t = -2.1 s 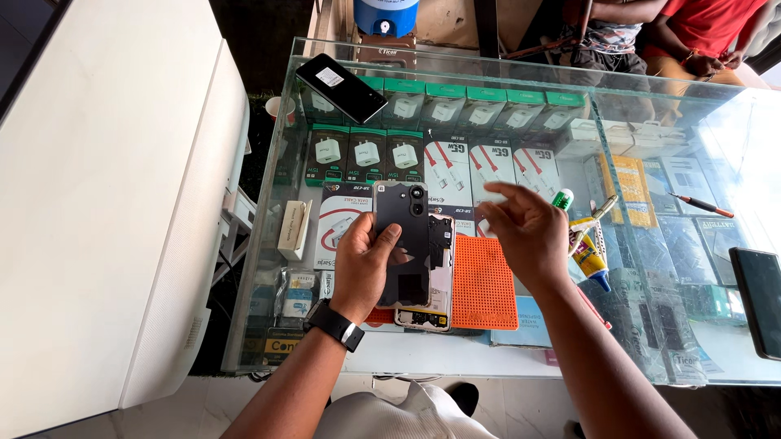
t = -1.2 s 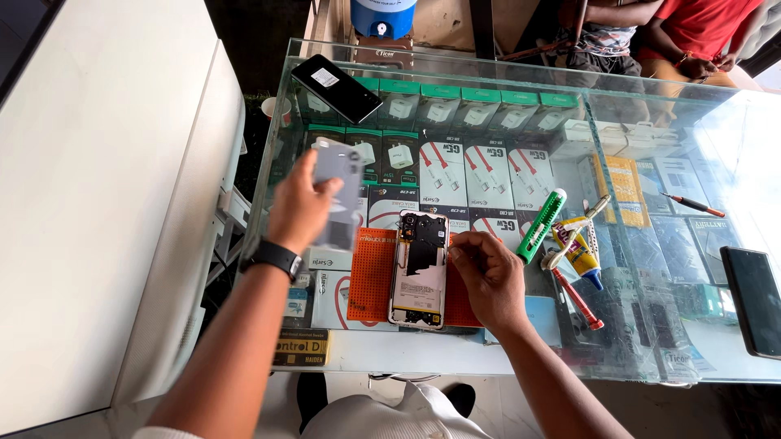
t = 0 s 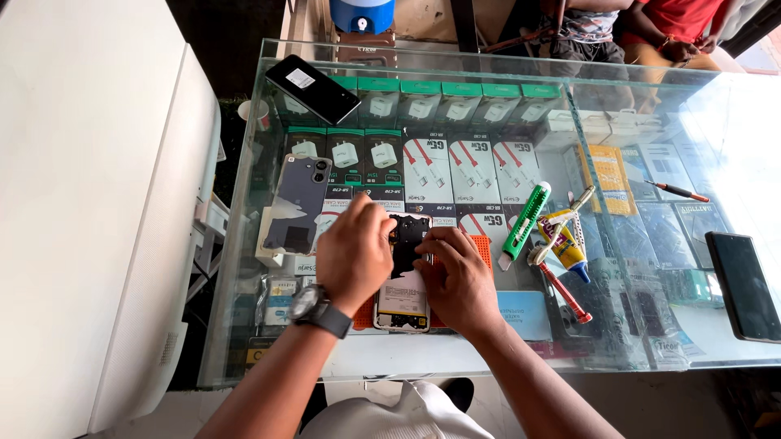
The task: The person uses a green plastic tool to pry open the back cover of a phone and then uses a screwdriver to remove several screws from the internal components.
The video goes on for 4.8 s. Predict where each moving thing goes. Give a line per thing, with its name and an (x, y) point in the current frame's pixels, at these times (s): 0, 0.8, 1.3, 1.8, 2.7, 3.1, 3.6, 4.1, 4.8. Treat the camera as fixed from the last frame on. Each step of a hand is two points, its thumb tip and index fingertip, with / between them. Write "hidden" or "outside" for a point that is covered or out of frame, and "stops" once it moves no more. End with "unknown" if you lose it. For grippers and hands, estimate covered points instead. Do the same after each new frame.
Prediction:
left hand: (392, 219)/(379, 225) (389, 243)/(378, 197) (387, 342)/(384, 302) (445, 331)/(396, 259) (368, 316)/(352, 250) (369, 309)/(342, 233) (383, 321)/(338, 249) (359, 304)/(343, 244) (358, 302)/(340, 244)
right hand: (420, 262)/(421, 252) (447, 246)/(443, 226) (447, 246)/(441, 236) (450, 249)/(442, 240) (422, 309)/(385, 270) (431, 309)/(472, 226) (461, 305)/(503, 253) (514, 282)/(513, 271) (555, 315)/(573, 319)

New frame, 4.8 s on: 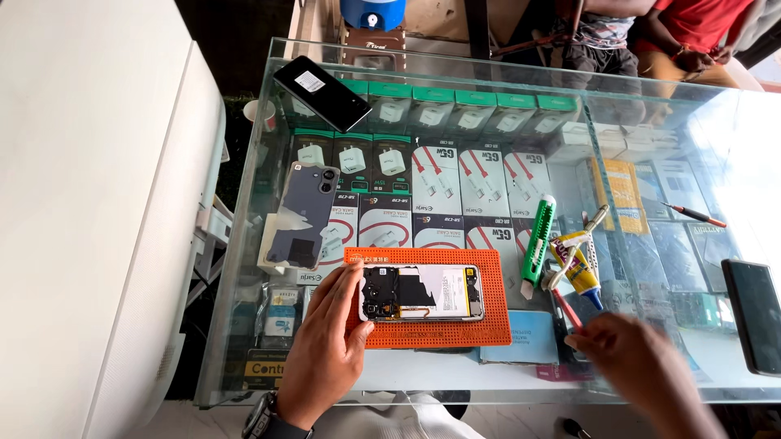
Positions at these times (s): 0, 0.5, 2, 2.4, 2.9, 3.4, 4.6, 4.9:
red screwdriver: (570, 313) (576, 336) (389, 265) (390, 265) (390, 266) (395, 253) (370, 256) (370, 253)
right hand: (571, 340)/(590, 345) (581, 338)/(584, 327) (390, 245)/(389, 244) (379, 252)/(406, 259) (410, 270)/(382, 259) (381, 273)/(403, 246) (366, 262)/(370, 255) (373, 260)/(373, 255)

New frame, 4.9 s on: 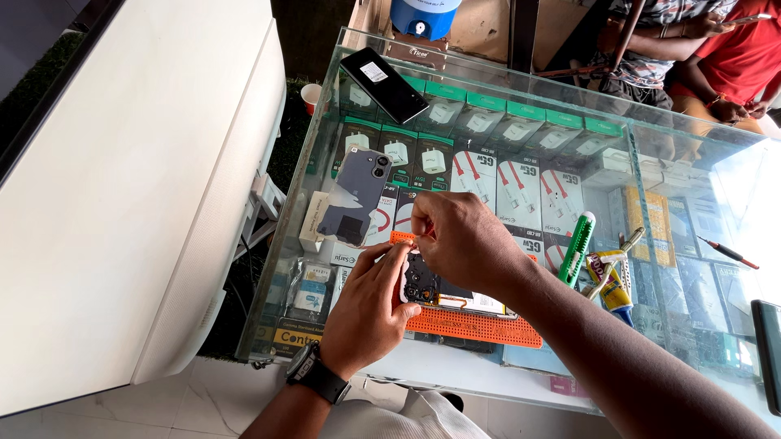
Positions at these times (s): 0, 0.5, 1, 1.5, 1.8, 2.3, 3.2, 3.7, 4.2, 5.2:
opened phone with exposed internals: (455, 288) (460, 287) (460, 288) (458, 288) (458, 288) (452, 285) (456, 283) (454, 284) (445, 284) (435, 282)
red screwdriver: (428, 232) (423, 232) (418, 233) (428, 230) (430, 232) (454, 262) (454, 265) (456, 258) (438, 250) (427, 257)
left hand: (417, 308)/(405, 245) (417, 311)/(408, 242) (416, 306)/(398, 230) (415, 307)/(398, 234) stops
right hand: (426, 240)/(428, 236) (407, 235)/(429, 236) (413, 247)/(415, 234) (413, 246)/(425, 222) (420, 247)/(429, 222) (445, 269)/(453, 264) (467, 268)/(424, 243) (437, 272)/(456, 265) (429, 257)/(430, 251) (438, 261)/(411, 249)

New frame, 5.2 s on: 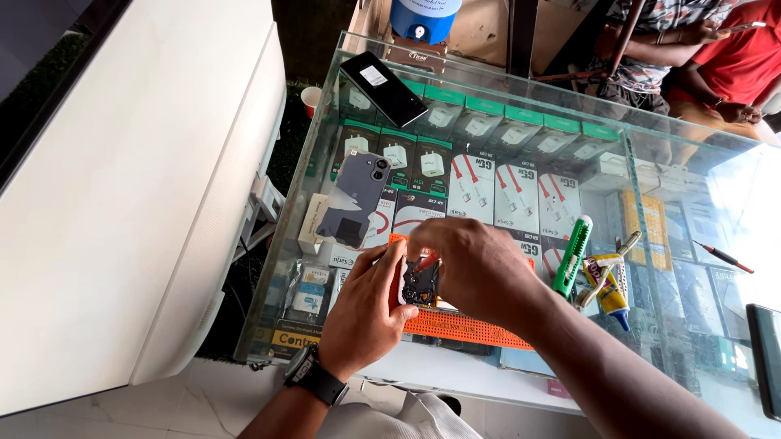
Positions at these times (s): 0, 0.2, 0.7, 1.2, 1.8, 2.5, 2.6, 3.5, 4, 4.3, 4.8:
opened phone with exposed internals: (437, 284) (434, 285) (449, 282) (448, 282) (438, 281) (440, 280) (449, 281) (420, 279) (419, 278) (424, 280) (416, 280)
red screwdriver: (430, 260) (434, 257) (467, 284) (461, 288) (456, 288) (449, 289) (452, 287) (436, 284) (441, 285) (432, 288) (438, 280)
right hand: (440, 264)/(413, 251) (419, 265)/(432, 259) (448, 294)/(460, 285) (456, 298)/(456, 290) (434, 294)/(452, 301) (446, 291)/(453, 288) (459, 286)/(438, 273) (436, 293)/(432, 287) (434, 308)/(453, 300) (438, 304)/(420, 263) (425, 292)/(432, 289)

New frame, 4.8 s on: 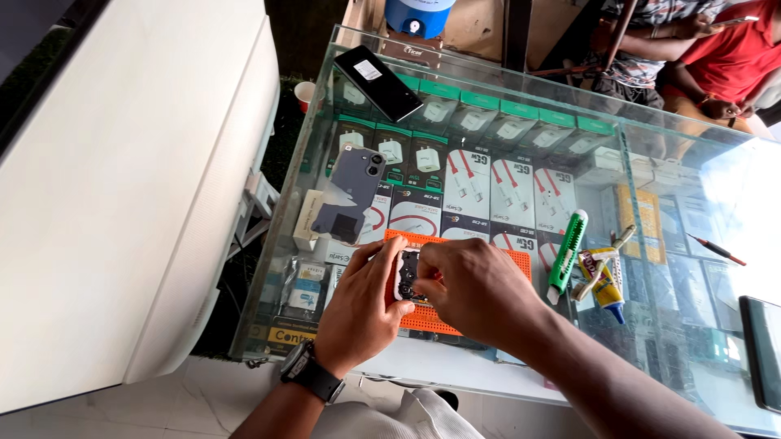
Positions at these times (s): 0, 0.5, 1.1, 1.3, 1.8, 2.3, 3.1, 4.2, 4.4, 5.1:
opened phone with exposed internals: (412, 276) (415, 276) (429, 281) (422, 279) (448, 280) (460, 279) stops
red screwdriver: (434, 276) (437, 271) (429, 274) (438, 266) (452, 272) (532, 271) stops
left hand: (411, 304)/(398, 236) (411, 305)/(400, 237) (413, 303)/(401, 235) (413, 304)/(402, 236) (413, 306)/(405, 241) (407, 292)/(411, 283) (415, 287)/(413, 280) (414, 290)/(406, 282) (417, 290)/(407, 281) (376, 188)/(362, 192)
right hand: (422, 288)/(429, 284) (434, 278)/(434, 277) (436, 274)/(402, 241) (427, 279)/(441, 275) (451, 279)/(449, 272) (547, 271)/(540, 271) (540, 278)/(532, 277) stops

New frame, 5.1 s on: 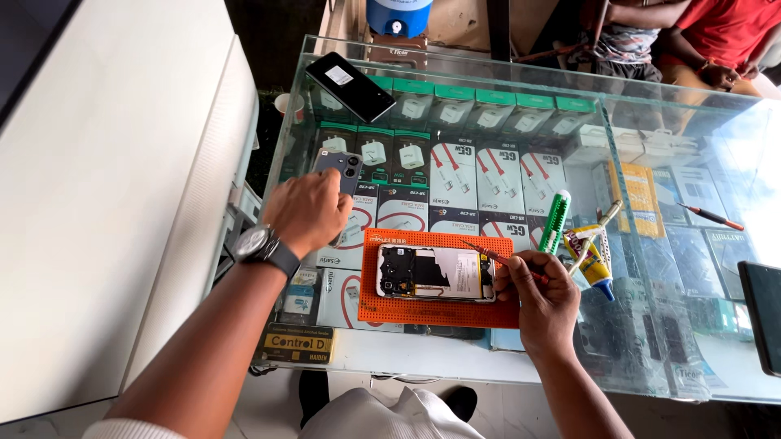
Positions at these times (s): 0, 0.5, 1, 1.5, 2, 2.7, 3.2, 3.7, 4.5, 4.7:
left hand: (345, 191)/(332, 196) (323, 192)/(319, 192) (333, 200)/(328, 202) (375, 245)/(374, 244) (383, 255)/(376, 247) (382, 241)/(371, 238) (332, 190)/(329, 192) (404, 247)/(401, 248) (412, 256)/(406, 246) (412, 253)/(406, 243)

